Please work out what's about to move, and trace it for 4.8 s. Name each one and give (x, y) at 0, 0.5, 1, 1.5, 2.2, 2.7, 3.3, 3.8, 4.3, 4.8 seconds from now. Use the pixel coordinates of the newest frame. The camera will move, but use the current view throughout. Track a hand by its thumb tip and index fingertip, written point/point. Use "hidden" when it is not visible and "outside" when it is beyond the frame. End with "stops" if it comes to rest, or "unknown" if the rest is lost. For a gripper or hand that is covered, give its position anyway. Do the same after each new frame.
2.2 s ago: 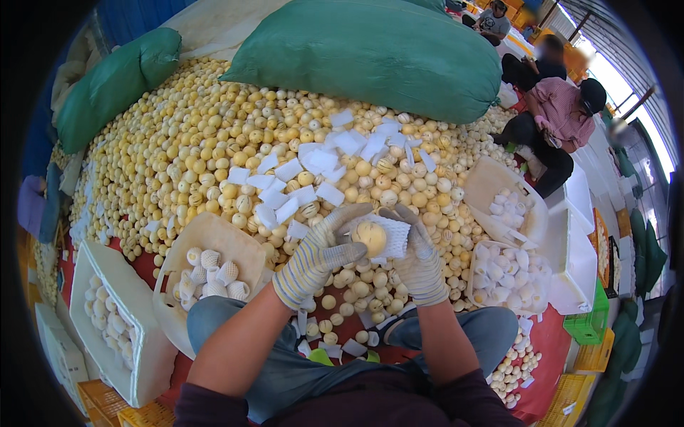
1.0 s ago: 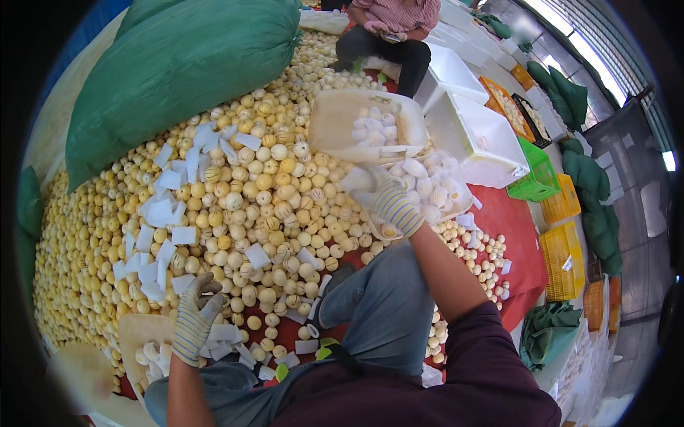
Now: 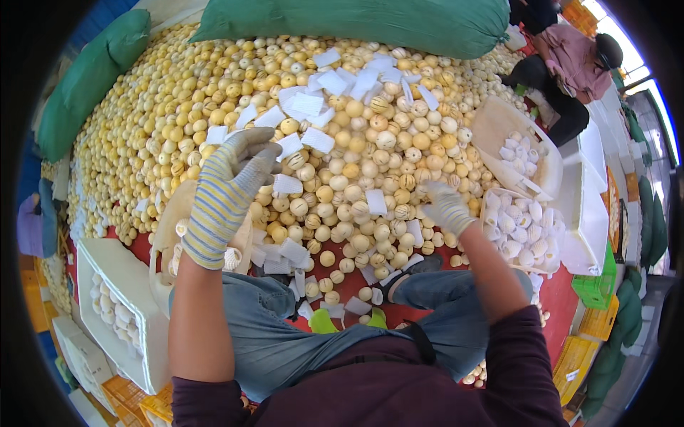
white foam net sleeve: (376, 202) (374, 174) (339, 191) (337, 192) (347, 213) (316, 156) (370, 176) (367, 196) (345, 185) (537, 200)
yellow pepino melon: hidden hidden hidden hidden hidden (367, 173) (346, 180) (341, 193) (331, 181) (535, 200)
left hand: (274, 150)/(275, 134) (297, 173)/(295, 149) (327, 192)/(323, 158) (334, 204)/(336, 167) (341, 221)/(346, 205) (338, 190)/(330, 151) (338, 195)/(340, 151) (322, 202)/(345, 154) (346, 197)/(327, 152) (337, 214)/(332, 182)
right hand: (425, 206)/(431, 185) (379, 179)/(376, 174) (343, 211)/(345, 188) (351, 205)/(353, 185) (446, 140)/(462, 139) (389, 154)/(361, 169) (405, 170)/(382, 166) (381, 197)/(378, 159) (355, 217)/(364, 169) (532, 211)/(545, 200)

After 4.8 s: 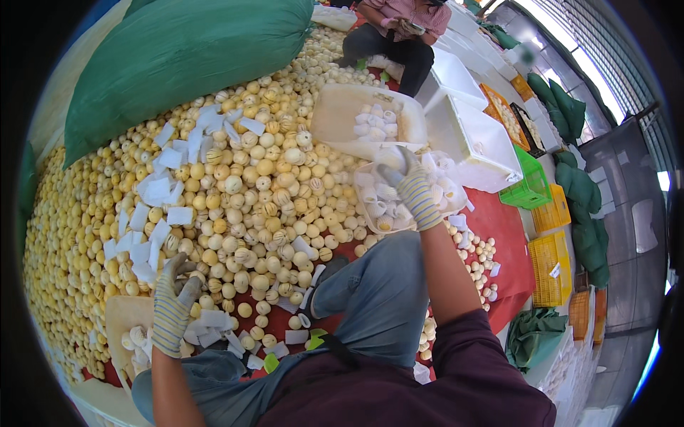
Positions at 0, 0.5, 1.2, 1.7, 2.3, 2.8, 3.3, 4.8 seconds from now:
white foam net sleeve: (389, 160) (452, 208) hidden hidden hidden hidden hidden hidden
yellow pepino melon: (387, 161) (452, 209) hidden hidden hidden hidden hidden hidden
white foam net sleeve: (302, 247) (302, 247) (302, 247) (303, 237) (202, 272) (197, 281) (156, 265) (164, 289)
left hand: (198, 277)/(188, 252) (199, 270)/(194, 256) (125, 259)/(127, 243) (152, 253)/(150, 237) (199, 268)/(188, 244) (204, 294)/(205, 263) (169, 273)/(170, 257) (166, 264)/(181, 239)
right hand: (385, 173)/(400, 154) (451, 214)/(461, 211) (327, 205)/(329, 200) (307, 234)/(314, 231) (213, 273)/(214, 258) (217, 257)/(205, 266) (227, 227)/(236, 214) (196, 265)/(190, 233)

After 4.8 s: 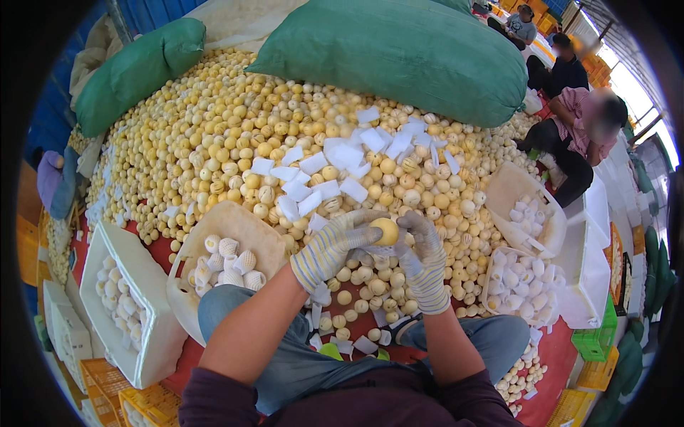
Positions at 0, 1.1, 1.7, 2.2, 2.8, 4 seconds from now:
white foam net sleeve: (378, 248) (377, 236) (528, 258) (515, 262) hidden hidden
yellow pepino melon: (383, 232) (366, 233) (526, 259) (514, 263) hidden hidden
left hand: (382, 228)/(388, 216) (370, 245)/(367, 210) (351, 269)/(353, 244) (345, 269)/(346, 247) (353, 268)/(354, 242) (359, 264)/(364, 238)
right hand: (392, 244)/(405, 217) (381, 256)/(399, 221) (521, 259)/(525, 256) (508, 265)/(519, 260) (506, 265)/(508, 262) (483, 274)/(486, 272)

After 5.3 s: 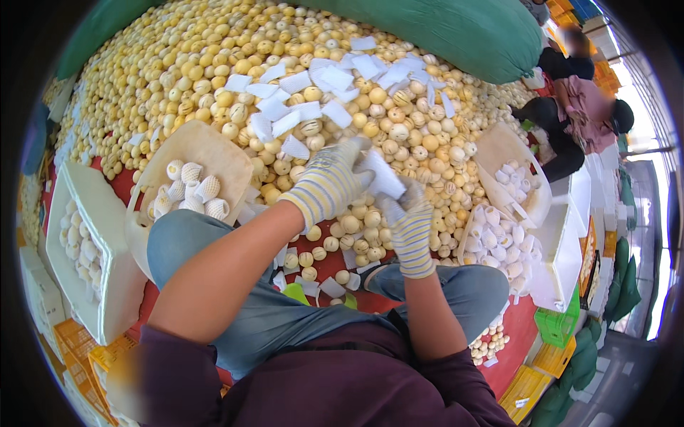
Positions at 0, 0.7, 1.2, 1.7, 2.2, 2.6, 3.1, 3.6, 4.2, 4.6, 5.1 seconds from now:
white foam net sleeve: (382, 176) (353, 185) (341, 208) (355, 183) (365, 142) (324, 115) (162, 402) (94, 222) (315, 129) (319, 149) (363, 176)
striped yellow pepino melon: hidden hidden hidden (406, 156) (400, 161) (308, 141) hidden hidden hidden hidden hidden
large pale striped pepino melon: hidden hidden hidden hidden hidden hidden hidden hidden hidden (434, 171) (398, 150)
left hand: (368, 172)/(367, 147) (371, 198)/(388, 169) (360, 191)/(366, 183) (364, 149)/(363, 150) (373, 181)/(365, 136) (321, 170)/(294, 127) outside/(156, 419) (93, 246)/(87, 222) (333, 95)/(331, 93) (342, 124)/(343, 109) (377, 140)/(373, 138)
right hand: (380, 195)/(386, 180) (372, 192)/(372, 176) (404, 187)/(408, 171) (419, 164)/(401, 146) (426, 161)/(395, 158) (401, 134)/(362, 135) (411, 169)/(391, 171) (398, 209)/(395, 207) (438, 185)/(439, 191) (443, 162)/(431, 170) (393, 172)/(409, 138)

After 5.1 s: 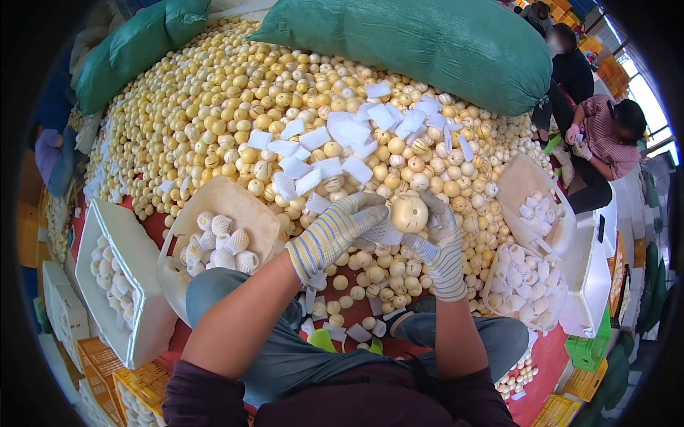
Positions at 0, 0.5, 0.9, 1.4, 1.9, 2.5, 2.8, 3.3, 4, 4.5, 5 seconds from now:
white foam net sleeve: (383, 230) (416, 249) (404, 229) (390, 229) (355, 227) hidden hidden hidden hidden hidden hidden
large pale striped pepino melon: (409, 213) (397, 241) (396, 237) (376, 229) (351, 228) hidden hidden hidden hidden hidden hidden
white foam net sleeve: hidden hidden hidden hidden hidden hidden hidden (314, 275) (353, 247) (390, 248) (389, 256)
left hand: (385, 211)/(384, 204) (393, 254)/(402, 212) (395, 260)/(398, 198) (383, 248)/(382, 187) (361, 239)/(352, 209) (234, 208)/(229, 197) (252, 185)/(234, 165) (308, 206)/(298, 182) (344, 240)/(353, 212) (381, 266)/(397, 230) (379, 262)/(388, 247)
right hand: (405, 237)/(420, 199) (439, 243)/(414, 211) (421, 247)/(427, 211) (405, 248)/(414, 217) (391, 250)/(388, 232) (402, 272)/(401, 270) (389, 283)/(391, 278) (322, 284)/(315, 275) (361, 260)/(364, 249) (406, 243)/(400, 227) (439, 194)/(448, 193)

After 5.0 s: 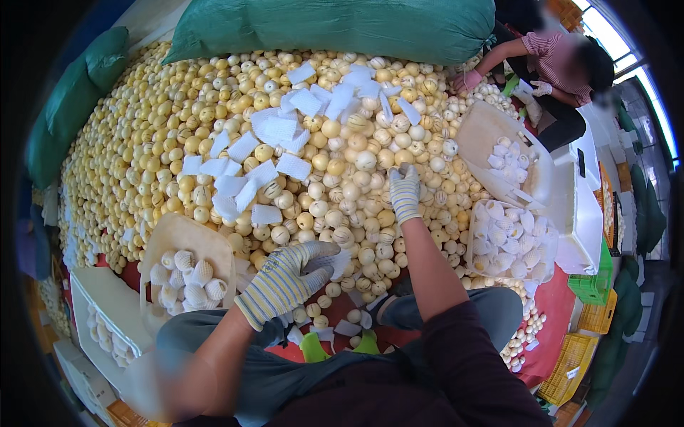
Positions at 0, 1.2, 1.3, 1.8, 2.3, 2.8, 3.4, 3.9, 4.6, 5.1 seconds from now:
white foam net sleeve: (332, 263) (303, 215) (314, 222) (322, 231) hidden hidden hidden hidden hidden hidden
pale yellow pepino melon: (405, 170) (287, 224) (289, 231) (297, 243) hidden hidden hidden hidden hidden hidden
left hand: (323, 273)/(330, 252) (282, 238)/(278, 194) (268, 250)/(277, 197) (302, 270)/(280, 196) (206, 258)/(201, 246) (206, 232)/(191, 210) (218, 226)/(213, 203) (293, 237)/(295, 208) (303, 242)/(309, 228) (312, 252)/(318, 238)
right hand: (386, 169)/(396, 164) (320, 230)/(330, 193) (339, 219)/(324, 194) (331, 237)/(343, 196) (324, 277)/(322, 269) (312, 271)/(302, 254) (289, 244)/(285, 231) (317, 248)/(318, 223) (334, 206)/(326, 203) (407, 179)/(417, 160)

